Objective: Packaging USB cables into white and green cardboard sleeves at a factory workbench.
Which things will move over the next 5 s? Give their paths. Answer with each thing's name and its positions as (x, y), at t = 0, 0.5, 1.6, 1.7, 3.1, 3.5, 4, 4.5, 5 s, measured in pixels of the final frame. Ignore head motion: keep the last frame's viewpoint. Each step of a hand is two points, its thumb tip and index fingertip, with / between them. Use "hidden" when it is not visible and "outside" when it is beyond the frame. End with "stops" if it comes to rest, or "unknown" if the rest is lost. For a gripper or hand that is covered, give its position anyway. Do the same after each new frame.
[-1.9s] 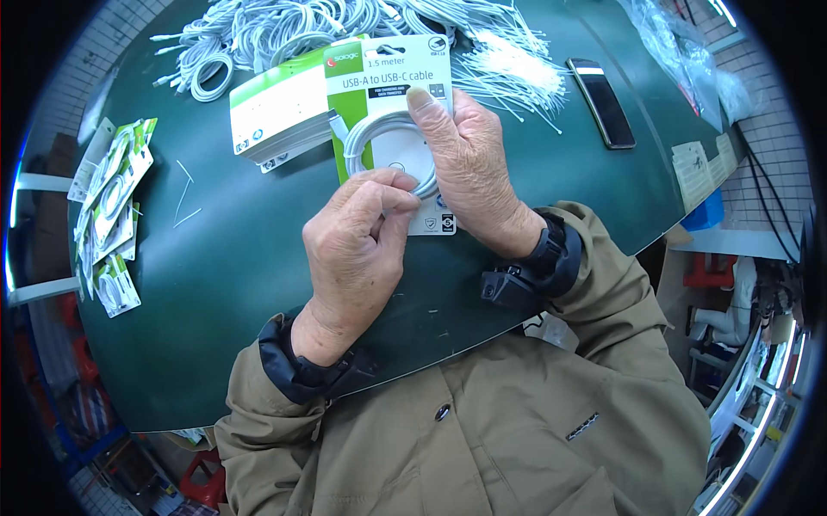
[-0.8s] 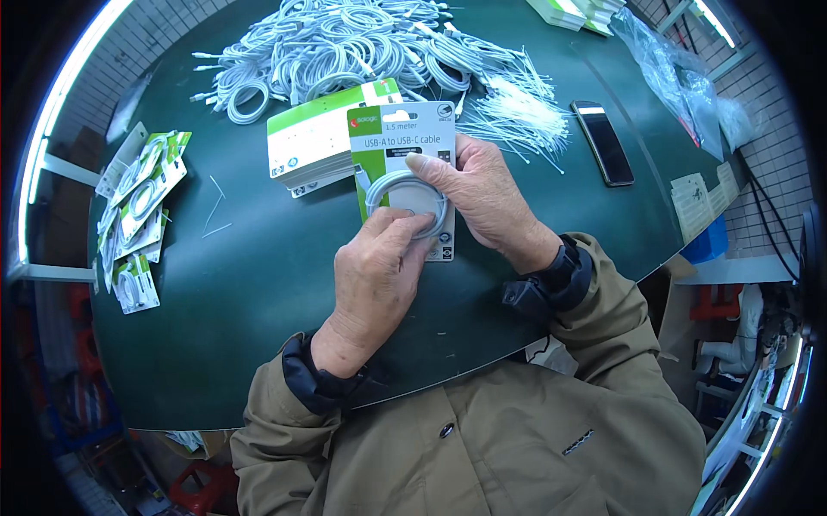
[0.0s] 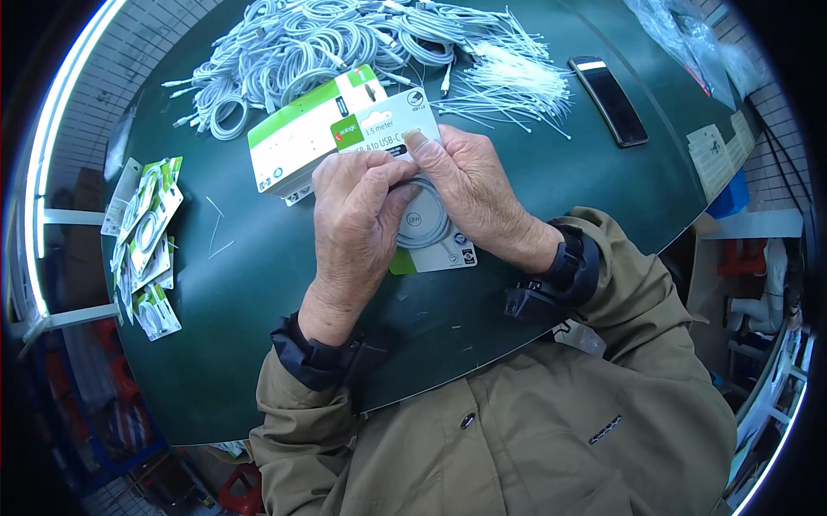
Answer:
white and green card with coiled USB cable: (404, 187) (406, 192) (406, 154) (404, 156) (363, 200) (342, 180) (326, 209) (328, 226) (226, 209)
left hand: (412, 190)/(410, 169) (411, 191)/(415, 170) (398, 214)/(374, 179) (398, 214)/(375, 180) (344, 206)/(337, 186) (310, 191)/(300, 172) (309, 227)/(300, 195) (296, 249)/(313, 215) (193, 279)/(206, 217)
right hand: (409, 137)/(396, 156) (414, 134)/(396, 157) (446, 109)/(414, 103) (443, 112)/(413, 104) (387, 185)/(366, 130) (476, 95)/(484, 90) (491, 107)/(493, 100) (497, 91)/(500, 88) (507, 112)/(512, 110)

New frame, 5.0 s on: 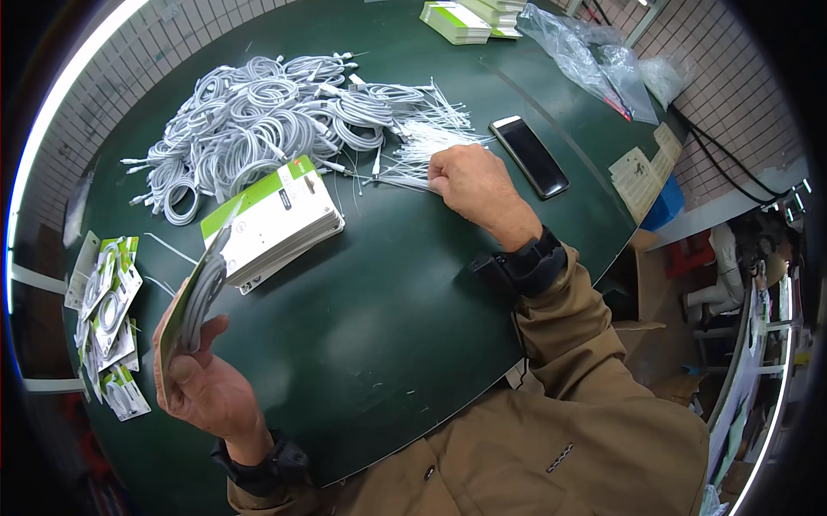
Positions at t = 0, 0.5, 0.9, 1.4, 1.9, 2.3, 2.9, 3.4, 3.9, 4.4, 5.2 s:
white and green card with coiled USB cable: (191, 299) (206, 303) (238, 299) (258, 290) (263, 284) (269, 284) (288, 296) (281, 298) (287, 300) (296, 323) (304, 320)
white zip tie: hidden (464, 152) (415, 189) (392, 207) (375, 209) (362, 210) (382, 294) (364, 288) (350, 295) (351, 323) (317, 295)
left hand: (169, 365)/(174, 306) (178, 360)/(176, 301) (228, 335)/(213, 298) (284, 305)/(256, 296) (287, 303)/(262, 300) (289, 304)/(266, 304) (323, 314)/(291, 313) (316, 312)/(290, 314) (319, 311)/(294, 315) (328, 339)/(306, 339) (242, 290)/(258, 263)
right hand: (436, 184)/(440, 182) (451, 133)/(454, 132) (404, 159)/(402, 152) (383, 188)/(369, 185) (369, 205)/(359, 207) (367, 211)/(360, 212) (369, 307)/(372, 285) (359, 299)/(356, 278) (352, 304)/(347, 282) (353, 335)/(347, 325) (338, 286)/(318, 278)

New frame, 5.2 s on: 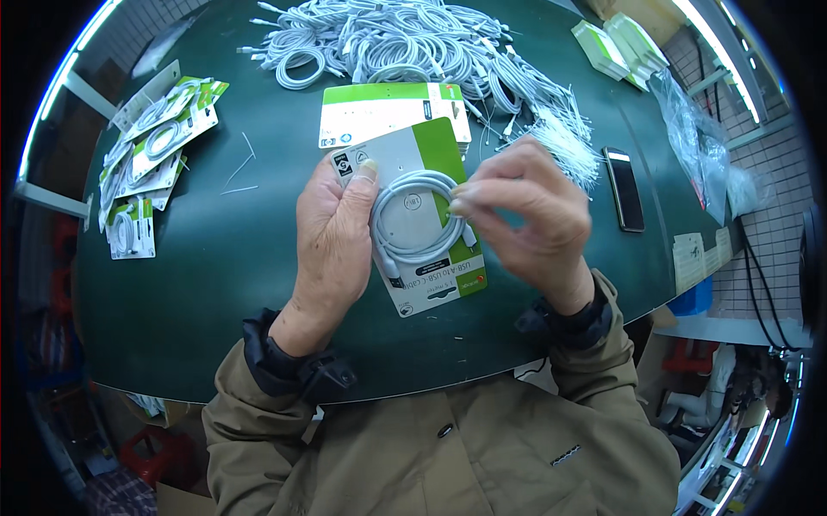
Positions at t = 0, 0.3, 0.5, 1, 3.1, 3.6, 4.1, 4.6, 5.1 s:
white and green card with coiled USB cable: (412, 219) (421, 231) (425, 238) (420, 230) (434, 230) (431, 225) (432, 224) (436, 226) (438, 230)
white zip tie: (455, 197) (417, 211) (406, 220) (440, 209) (440, 203) (443, 214) (444, 216) (454, 215) (451, 216)
left hand: (369, 159)/(390, 146) (377, 168)/(398, 155) (385, 170)/(405, 159) (402, 171)/(410, 157) (429, 201)/(426, 175) (428, 198)/(425, 168) unknown
right hand: (472, 201)/(474, 180) (446, 219)/(421, 214) (441, 224)/(418, 221) (437, 204)/(443, 196) (457, 203)/(452, 186) (456, 214)/(455, 201) (455, 213)/(454, 200) (458, 200)/(459, 189) (452, 206)/(451, 195)

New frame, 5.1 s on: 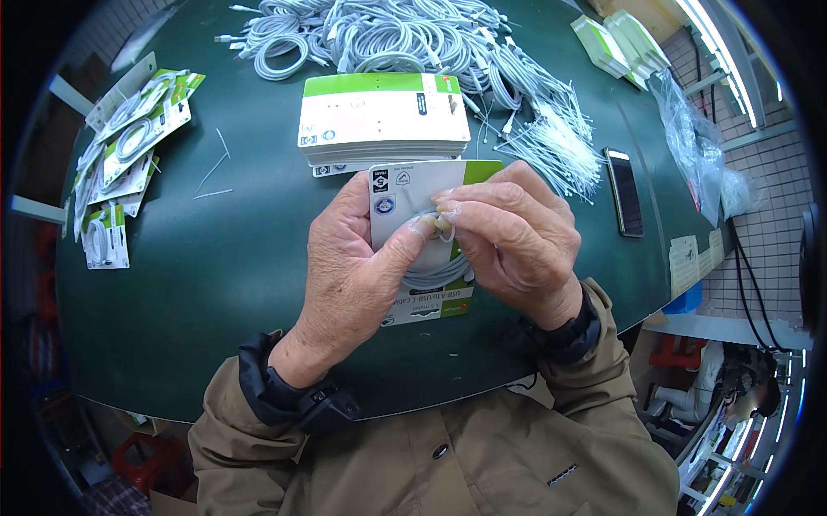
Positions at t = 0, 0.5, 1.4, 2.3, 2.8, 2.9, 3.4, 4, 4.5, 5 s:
white and green card with coiled USB cable: (432, 245) (424, 251) (447, 255) (433, 272) (395, 241) (401, 252) (424, 199) (423, 208) (434, 212) (436, 201)
white zip tie: (447, 230) (448, 219) (451, 247) (442, 212) hidden hidden hidden hidden hidden hidden
left hand: (430, 221)/(424, 179) (428, 223)/(421, 176) (436, 242)/(423, 180) (448, 241)/(419, 207) (395, 186)/(377, 154) (387, 188)/(374, 153) (384, 184)/(333, 132) (423, 249)/(429, 224) (432, 251)/(439, 233) (430, 243)/(444, 221)
right hand: (448, 217)/(449, 207) (459, 204)/(456, 184) (472, 204)/(446, 201) (494, 169)/(484, 168) (415, 230)/(403, 186) (418, 229)/(403, 190) (453, 171)/(443, 157) (443, 171)/(434, 159) (437, 176)/(441, 168) (455, 163)/(452, 149)

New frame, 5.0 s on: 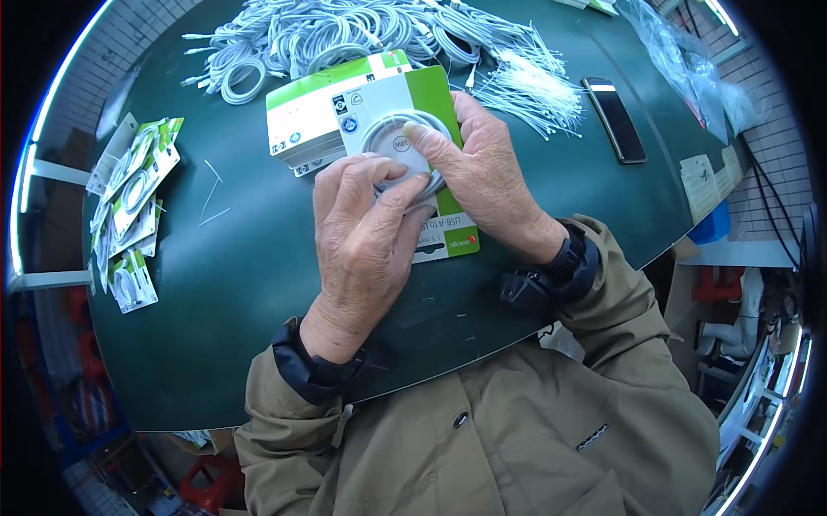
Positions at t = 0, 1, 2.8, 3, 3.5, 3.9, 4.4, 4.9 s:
white and green card with coiled USB cable: (407, 168) (404, 185) (404, 175) (410, 164) (408, 168) (407, 163) (395, 162) (403, 164)
left hand: (414, 209)/(416, 184) (423, 208)/(418, 204) (415, 195)/(392, 148) (414, 180)/(378, 128) (428, 208)/(418, 184) (423, 209)/(417, 183) (414, 208)/(407, 173) (367, 163)/(328, 129)
right hand: (413, 128)/(414, 116) (403, 147)/(405, 129) (417, 134)/(416, 114) (420, 129)/(423, 104) (420, 127)/(427, 95) (423, 135)/(436, 112) (421, 136)/(429, 103) (421, 140)/(438, 84)

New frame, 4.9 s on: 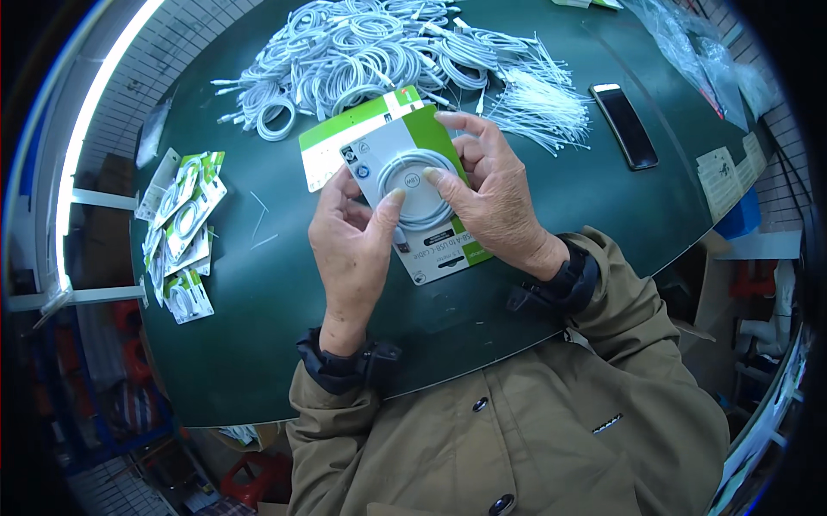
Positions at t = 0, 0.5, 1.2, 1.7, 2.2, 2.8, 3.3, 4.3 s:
white and green card with coiled USB cable: (419, 196) (413, 195) (422, 187) (429, 181) (434, 177) (432, 189) (441, 184) (290, 225)
left hand: (388, 197)/(354, 168) (389, 184)/(375, 164) (428, 227)/(421, 205) (440, 215)/(437, 202) (408, 217)/(415, 188) (444, 220)/(419, 165) (449, 211)/(425, 184) (274, 225)/(278, 211)
right hand: (431, 176)/(442, 122) (428, 176)/(432, 128) (434, 163)/(438, 125) (439, 158)/(443, 121) (442, 151)/(449, 117) (445, 158)/(448, 124) (452, 156)/(454, 124) (442, 171)/(436, 156)

